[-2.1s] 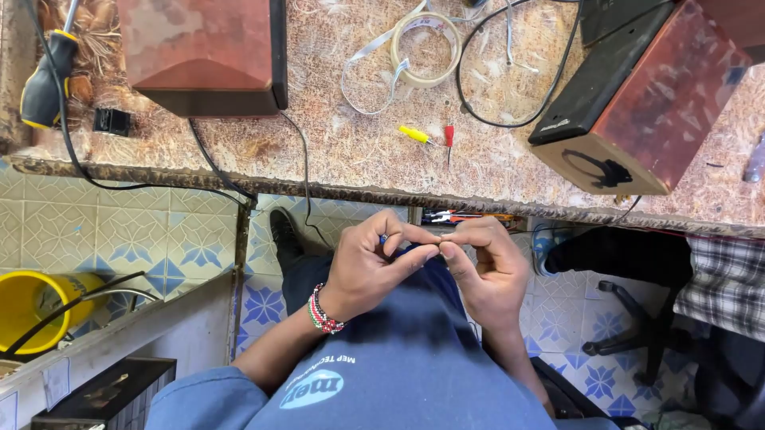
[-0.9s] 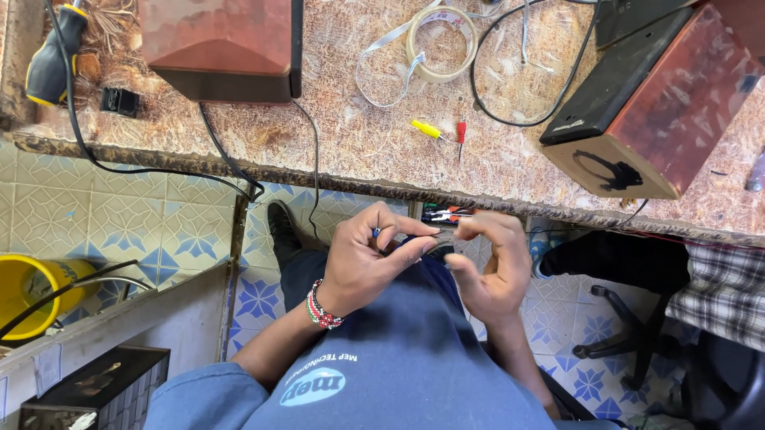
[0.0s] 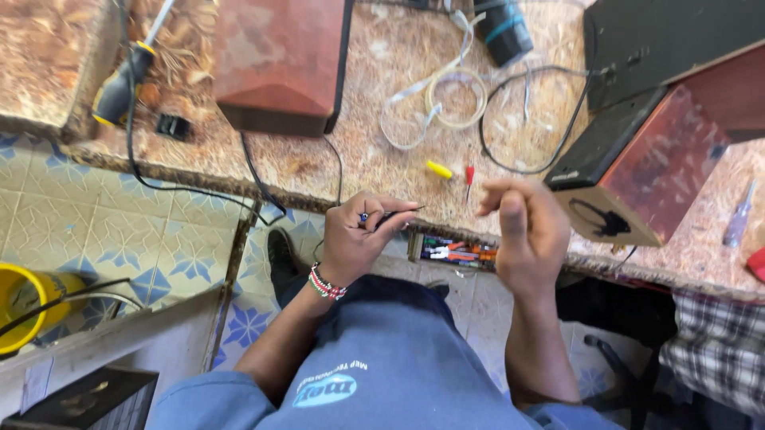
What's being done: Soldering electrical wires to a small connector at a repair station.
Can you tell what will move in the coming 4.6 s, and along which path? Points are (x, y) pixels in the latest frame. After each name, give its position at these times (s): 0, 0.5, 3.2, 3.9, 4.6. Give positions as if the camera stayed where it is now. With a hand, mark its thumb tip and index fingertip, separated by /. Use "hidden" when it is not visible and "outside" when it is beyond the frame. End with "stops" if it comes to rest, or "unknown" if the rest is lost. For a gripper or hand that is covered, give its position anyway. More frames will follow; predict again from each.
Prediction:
small blue connector: (362, 219) (370, 230) (377, 250) (388, 262) (382, 250)
thin black wire: (412, 210) hidden (427, 252) (443, 269) (431, 243)
soldering iron: hidden hidden (555, 315) (516, 281) (532, 285)
left hand: (415, 214)/(372, 236) (414, 228)/(401, 233) (423, 259)/(374, 260) (437, 280)/(388, 274) (426, 254)/(382, 260)
right hand: (511, 198)/(483, 189) outside (544, 337)/(506, 327) (459, 278)/(487, 298) (529, 337)/(544, 278)

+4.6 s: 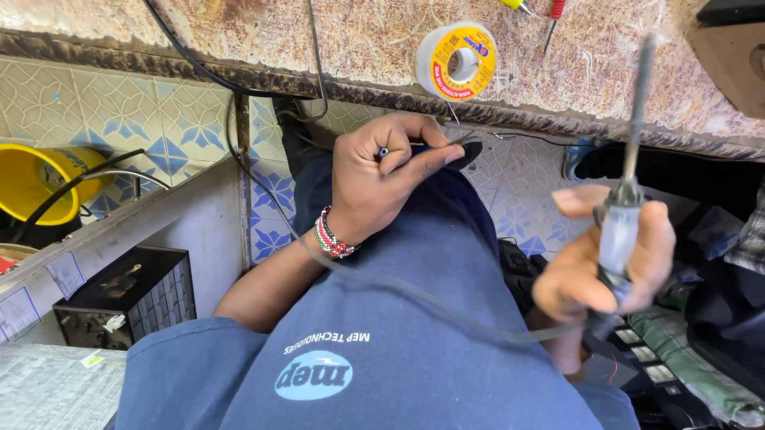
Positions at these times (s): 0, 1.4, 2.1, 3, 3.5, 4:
thin black wire: (460, 140) (448, 130) stops
soldering iron: (622, 215) (569, 205) (554, 234) (538, 213) stops
right hand: (598, 293)/(646, 204) (520, 226)/(526, 213) (574, 268)/(572, 231) (551, 244)/(547, 218) (555, 242)/(552, 210) (557, 241)/(554, 206)

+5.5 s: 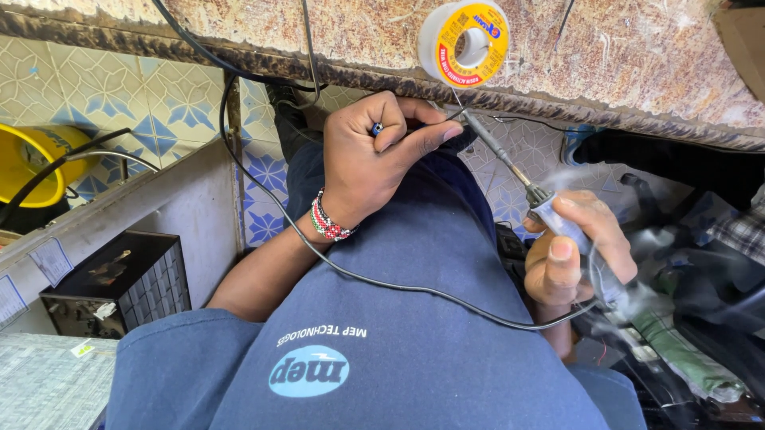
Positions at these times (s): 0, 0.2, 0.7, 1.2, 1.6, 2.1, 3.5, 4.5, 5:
small blue connector: (377, 128) (377, 128) (378, 128) (377, 128) (367, 133) (363, 136) (370, 135) stops
soldering iron: (545, 205) (545, 205) (547, 206) (552, 212) (578, 221) (550, 211) (546, 206) stops
left hand: (451, 132)/(381, 149) (452, 133)/(381, 149) (452, 132)/(382, 148) (451, 133)/(380, 148) (442, 140)/(372, 154) (436, 135)/(366, 158) (440, 131)/(374, 156) stops
right hand: (562, 239)/(558, 202) (562, 240)/(559, 202) (565, 239)/(560, 203) (572, 248)/(568, 210) (593, 254)/(595, 220) (570, 244)/(566, 206) (566, 237)/(564, 197) stops

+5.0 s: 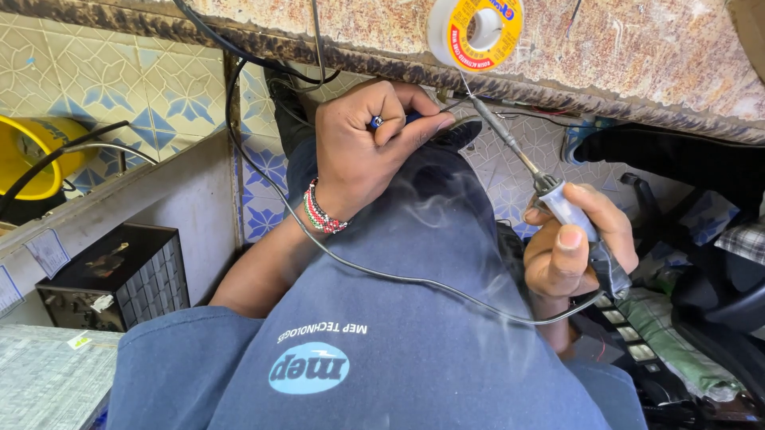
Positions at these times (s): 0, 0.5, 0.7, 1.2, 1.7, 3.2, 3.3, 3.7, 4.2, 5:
small blue connector: (375, 122) (374, 125) (375, 134) (363, 136) (370, 150) (321, 96) (320, 99) (317, 88) (343, 120) (410, 201)
thin black wire: (452, 105) (452, 110) (456, 121) (458, 129) (468, 154) hidden (406, 72) (408, 69) (416, 84) (538, 199)
soldering iron: (552, 193) (562, 206) (603, 219) (563, 147) (657, 189) hidden hidden hidden hidden hidden
green-handled cutting pliers: hidden hidden hidden hidden hidden hidden hidden hidden (556, 149) (530, 221)
left hand: (447, 120)/(379, 144) (446, 124)/(379, 148) (448, 136)/(375, 158) (448, 146)/(373, 166) (457, 169)/(375, 184) (407, 83)/(341, 108) (410, 88)/(330, 110) (402, 84)/(325, 114) (417, 127)/(319, 151) (506, 219)/(414, 240)
right hand: (570, 229)/(570, 190) (579, 241)/(581, 202) (611, 263)/(621, 224) (518, 172)/(539, 160) (569, 235)/(581, 197) unknown

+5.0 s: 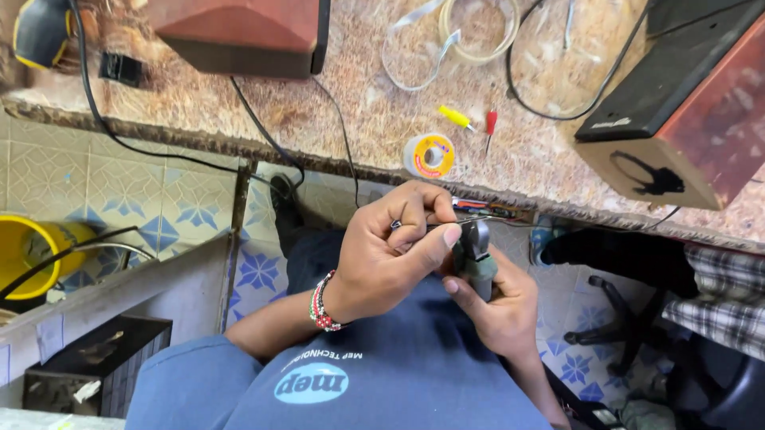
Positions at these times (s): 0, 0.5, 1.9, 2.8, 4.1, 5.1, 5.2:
small blue connector: (396, 225) (412, 239) (420, 182) (430, 255) (431, 280) (428, 257) (423, 251)
thin black wire: (466, 220) (483, 238) (482, 187) (480, 240) (479, 252) (472, 237) (470, 233)
green-handled cutting pliers: (477, 257) (482, 275) (491, 229) (504, 281) (494, 280) (483, 270) (481, 262)
left hand: (451, 233)/(398, 250) (469, 246)/(418, 264) (474, 196)/(422, 207) (498, 280)/(443, 273) (485, 257)/(445, 287) (474, 240)/(432, 274) (469, 237)/(428, 268)
right hand: (448, 279)/(460, 289) (449, 293)/(467, 302) (486, 227)/(487, 258) (480, 285)/(480, 260) (471, 273)/(474, 287) (460, 272)/(476, 293) (458, 269)/(468, 289)

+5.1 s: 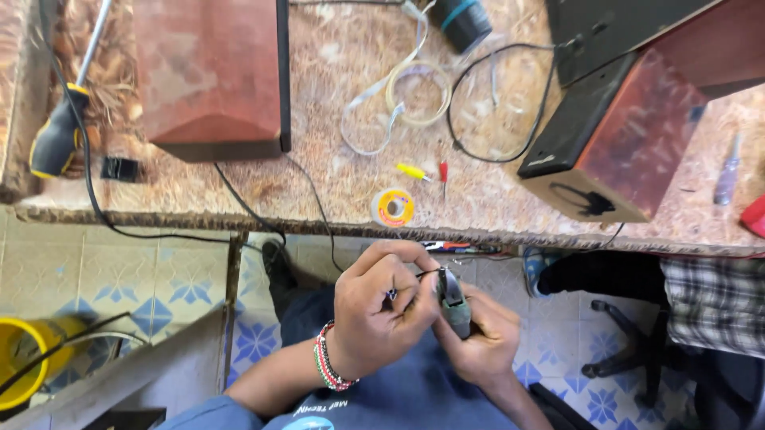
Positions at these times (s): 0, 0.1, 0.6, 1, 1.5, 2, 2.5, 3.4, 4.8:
small blue connector: (391, 295) (386, 290) (379, 261) (384, 246) (421, 274) (415, 264) (427, 256) (400, 283) hidden
thin black wire: (426, 272) (424, 269) (417, 260) (417, 279) (418, 303) (419, 283) (440, 262) hidden hidden
green-handled cutting pliers: (453, 303) (451, 297) (480, 177) (488, 193) (488, 193) (488, 193) (488, 193) (488, 193) hidden
left hand: (429, 274)/(396, 309) (425, 272)/(392, 304) (410, 263)/(381, 280) (410, 260)/(385, 268) (416, 260)/(417, 270) (410, 245)/(434, 214) (425, 260)/(428, 253) (400, 302)/(396, 270) unknown
right hand: (432, 308)/(451, 327) (431, 306)/(445, 324) (469, 199)/(485, 185) (387, 317)/(385, 293) (429, 293)/(418, 313) (417, 290)/(412, 311) (473, 286)/(475, 264) (414, 283)/(407, 286) outside

